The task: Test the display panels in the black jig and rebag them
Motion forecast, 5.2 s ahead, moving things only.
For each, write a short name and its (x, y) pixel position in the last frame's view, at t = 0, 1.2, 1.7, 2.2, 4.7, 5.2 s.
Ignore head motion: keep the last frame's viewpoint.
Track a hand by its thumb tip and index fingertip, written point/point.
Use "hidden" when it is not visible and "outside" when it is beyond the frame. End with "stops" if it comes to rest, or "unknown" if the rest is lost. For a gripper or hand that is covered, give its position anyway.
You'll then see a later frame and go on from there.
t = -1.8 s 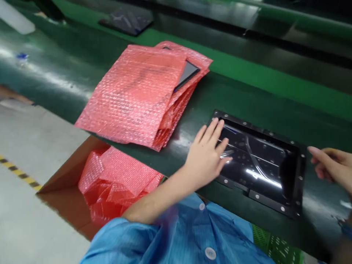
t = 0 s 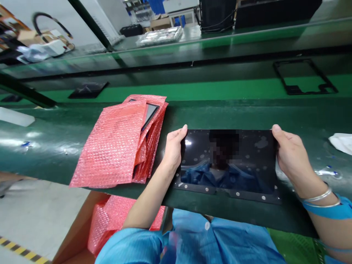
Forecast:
black glossy display panel: (228, 161) (185, 89) (134, 106) stops
black glossy display panel: (150, 114) (150, 114) (150, 114) (150, 114) (140, 131) (102, 122)
thin black plastic bezel frame: (304, 77) (304, 77) (304, 77) (243, 82) (228, 170) (228, 170)
left hand: (190, 123)/(187, 138) (170, 121)/(174, 119) (171, 122)/(184, 122) (175, 124)/(183, 121) (116, 132)/(111, 134) (53, 141)/(50, 156)

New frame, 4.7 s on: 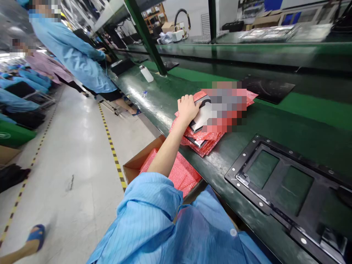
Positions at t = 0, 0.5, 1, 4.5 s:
black glossy display panel: (210, 111) (199, 91) (260, 162) (301, 187)
left hand: (199, 103)/(195, 103) (176, 91)/(171, 100) (250, 156)/(245, 146) (259, 168)/(262, 144)

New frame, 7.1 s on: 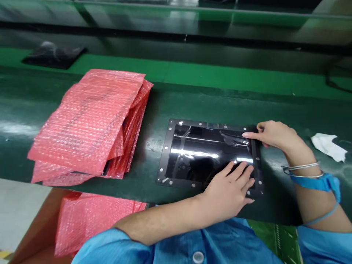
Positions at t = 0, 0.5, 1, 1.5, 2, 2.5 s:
black glossy display panel: (212, 154) (212, 154) (218, 154) (214, 135) (225, 119) (202, 94)
left hand: (255, 203)/(251, 182) (222, 143)/(217, 127) (177, 116)/(179, 121) (156, 114)/(161, 123) (181, 130)/(185, 134) (167, 119)/(169, 116)
right hand: (241, 135)/(261, 139) (252, 130)/(261, 138) (267, 129)/(263, 142) unknown

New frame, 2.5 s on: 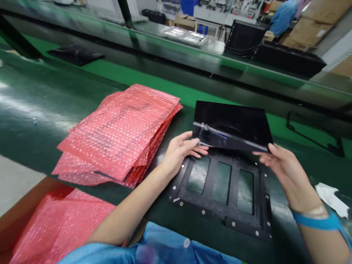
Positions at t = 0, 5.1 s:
black glossy display panel: (231, 126) (158, 97)
left hand: (203, 141)/(199, 137) (183, 191)/(177, 172)
right hand: (260, 142)/(265, 151) (254, 201)/(249, 190)

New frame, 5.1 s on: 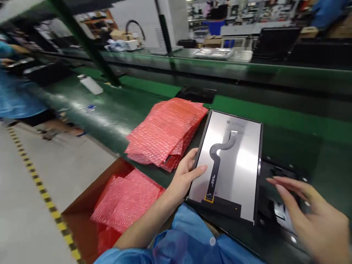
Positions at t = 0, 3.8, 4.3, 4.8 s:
black glossy display panel: (228, 163) (258, 180) stops
left hand: (212, 165)/(208, 154) (221, 182)/(226, 164) (221, 174)/(227, 165) (248, 193)/(246, 175)

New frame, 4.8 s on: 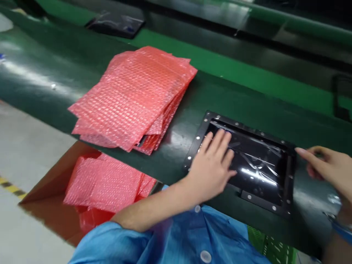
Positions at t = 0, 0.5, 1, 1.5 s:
left hand: (236, 173)/(236, 154) (275, 214)/(283, 196) (261, 145)/(260, 128) (235, 104)/(230, 104)
right hand: (293, 152)/(303, 164) (277, 144)/(295, 156) (294, 143)/(301, 154) (327, 144)/(306, 155)

